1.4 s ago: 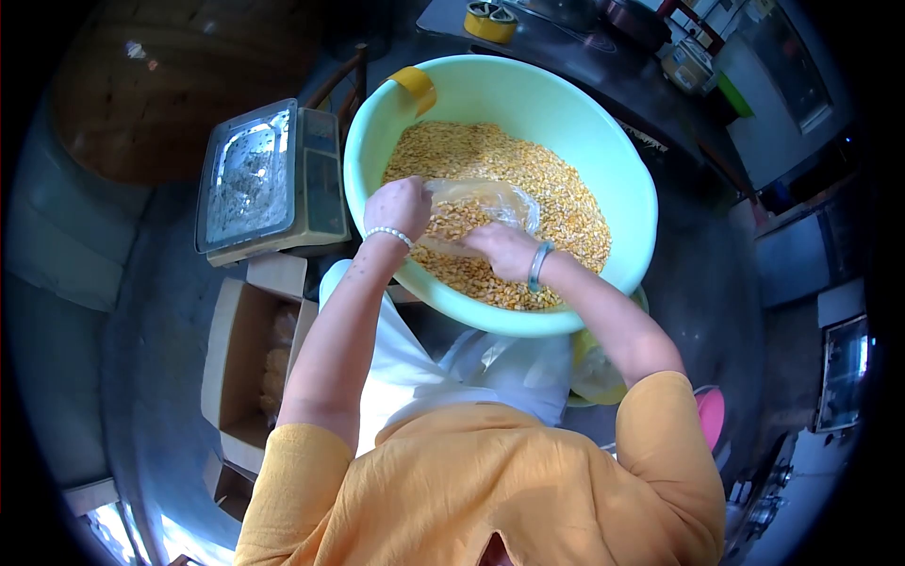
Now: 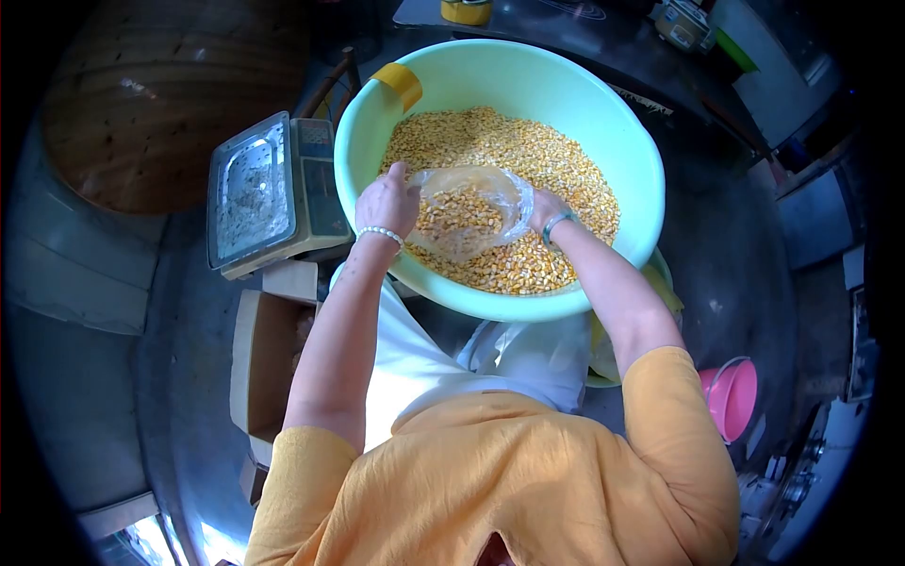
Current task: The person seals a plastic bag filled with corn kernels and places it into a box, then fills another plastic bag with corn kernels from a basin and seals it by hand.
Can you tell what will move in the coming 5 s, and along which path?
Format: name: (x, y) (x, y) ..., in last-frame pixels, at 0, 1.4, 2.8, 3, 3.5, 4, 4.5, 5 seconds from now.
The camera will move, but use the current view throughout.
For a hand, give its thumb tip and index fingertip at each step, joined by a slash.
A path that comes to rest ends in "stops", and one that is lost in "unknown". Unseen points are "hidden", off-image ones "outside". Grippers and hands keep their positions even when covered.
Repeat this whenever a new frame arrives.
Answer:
right hand: (525, 210)/(527, 201) (464, 163)/(469, 181) (536, 158)/(526, 155) (579, 185)/(580, 181) (558, 205)/(571, 202) (550, 195)/(559, 200) (518, 143)/(525, 160) (423, 207)/(426, 207)

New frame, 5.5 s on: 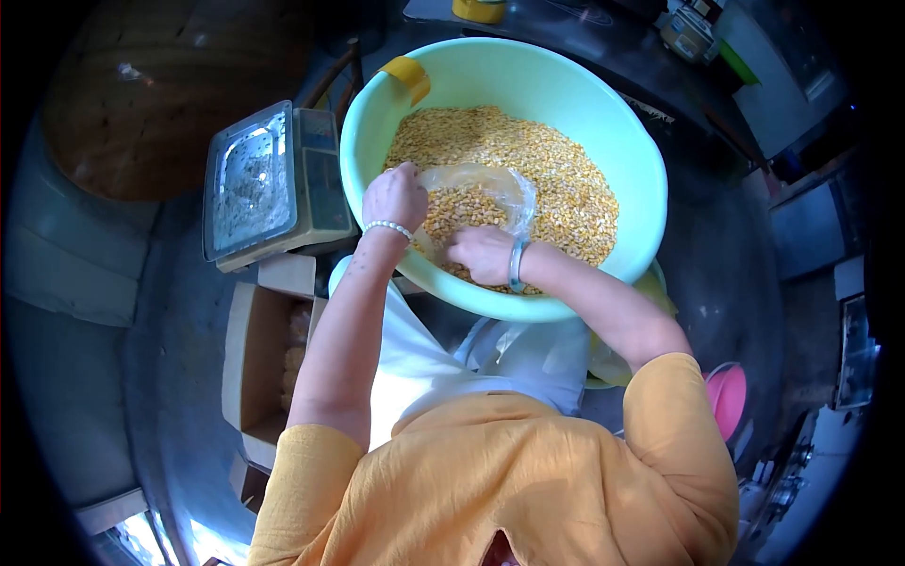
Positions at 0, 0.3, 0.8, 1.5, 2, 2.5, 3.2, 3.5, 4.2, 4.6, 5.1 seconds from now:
left hand: (412, 185)/(412, 178) (417, 186)/(415, 181) (422, 187)/(416, 183) (422, 186)/(415, 185) (420, 186)/(416, 186) (418, 185)/(415, 186) (417, 184)/(415, 186) (420, 184)/(415, 187) (433, 189)/(421, 184) (438, 187)/(424, 185) (431, 182)/(430, 171)
right hand: (468, 259)/(454, 261) (511, 166)/(499, 164) (540, 196)/(551, 185) (542, 192)/(553, 201) (544, 186)/(551, 197) (458, 184)/(469, 197) (487, 183)/(495, 183) (466, 220)/(452, 211) (507, 170)/(494, 168) (539, 192)/(541, 186) (535, 199)/(535, 199)

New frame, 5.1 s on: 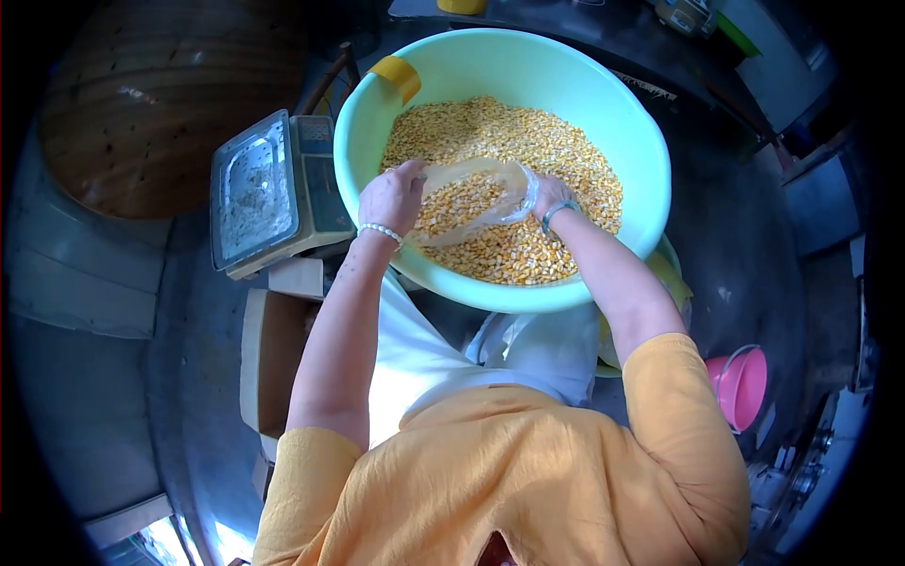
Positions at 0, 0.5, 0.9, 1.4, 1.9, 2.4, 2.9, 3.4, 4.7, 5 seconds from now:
clear plastic bag of corn kernels: (468, 202) (467, 203) (467, 204) (462, 203) (445, 208) (452, 203) (460, 203) (466, 203) stops
left hand: (421, 178)/(420, 168) (423, 181)/(418, 178) (416, 175)/(410, 175) (406, 172)/(403, 170) (397, 170)/(397, 166) (399, 170)/(398, 165) (408, 177)/(405, 174) (419, 182)/(411, 176) stops
right hand: (535, 187)/(535, 187) (535, 185)/(538, 189) (528, 182)/(539, 189) (513, 143)/(522, 158) (408, 179)/(414, 184) (448, 206)/(429, 206) (497, 240)/(500, 242) (518, 179)/(505, 176) (541, 192)/(544, 193) (551, 147)/(555, 161)

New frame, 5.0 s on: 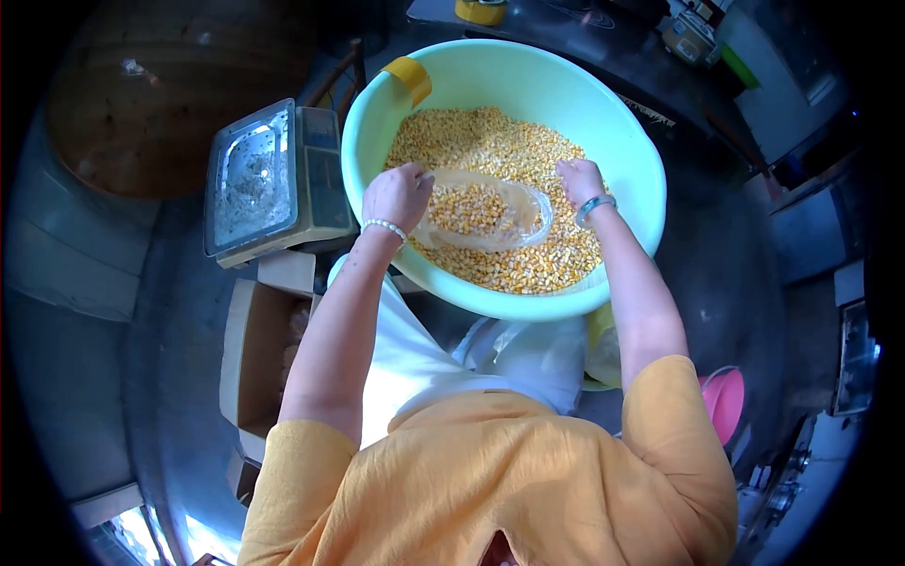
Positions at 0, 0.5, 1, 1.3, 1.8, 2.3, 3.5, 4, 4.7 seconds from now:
right hand: (555, 163)/(558, 177) (452, 193)/(463, 197) (491, 185)/(485, 186) (504, 191)/(489, 184) (523, 187)/(506, 186) (538, 206)/(538, 196) (546, 186)/(551, 191) (439, 197)/(452, 198) (471, 171)/(455, 164)

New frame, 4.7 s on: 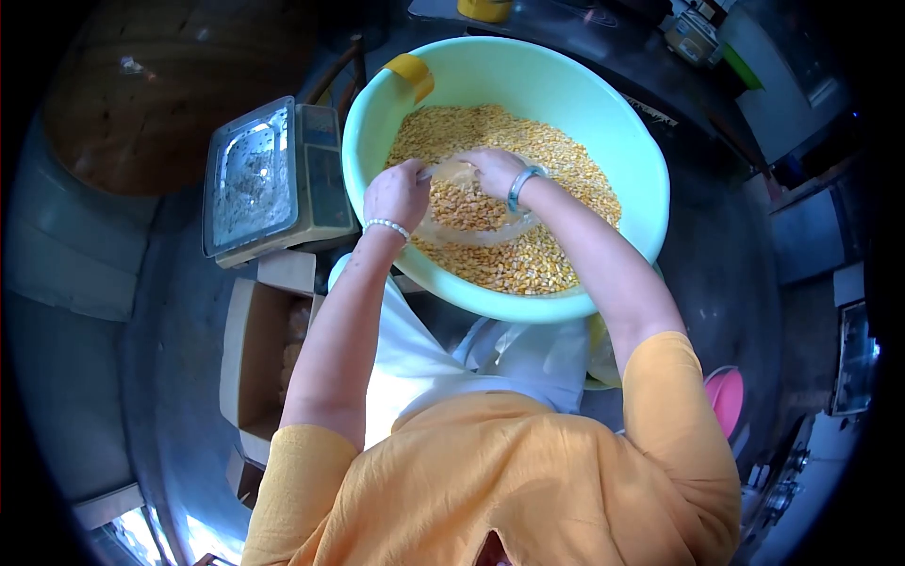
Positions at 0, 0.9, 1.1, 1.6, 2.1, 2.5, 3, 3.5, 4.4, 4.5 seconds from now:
right hand: (474, 171)/(458, 163) (529, 208)/(534, 204) (529, 206)/(533, 204) (537, 212)/(538, 212) (539, 203)/(541, 206) (549, 176)/(557, 189) (442, 192)/(458, 201) (487, 176)/(493, 178) (551, 152)/(543, 143) (554, 164)/(551, 159)

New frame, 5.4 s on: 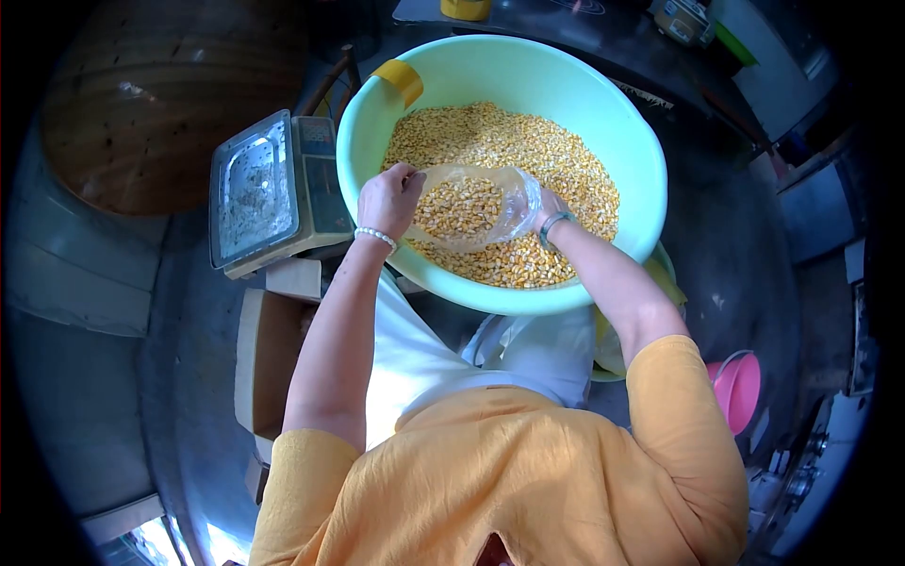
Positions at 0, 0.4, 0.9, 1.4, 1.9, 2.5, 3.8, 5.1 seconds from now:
clear plastic bag of corn kernels: (470, 207) (469, 206) (466, 205) (451, 211) (451, 210) (467, 204) (469, 201) (456, 199)
right hand: (518, 203)/(524, 201) (518, 199)/(523, 201) (536, 137)/(537, 153) (451, 183)/(458, 191) (461, 178)/(452, 178) (525, 191)/(532, 181) (517, 201)/(524, 200) (429, 194)/(442, 191)

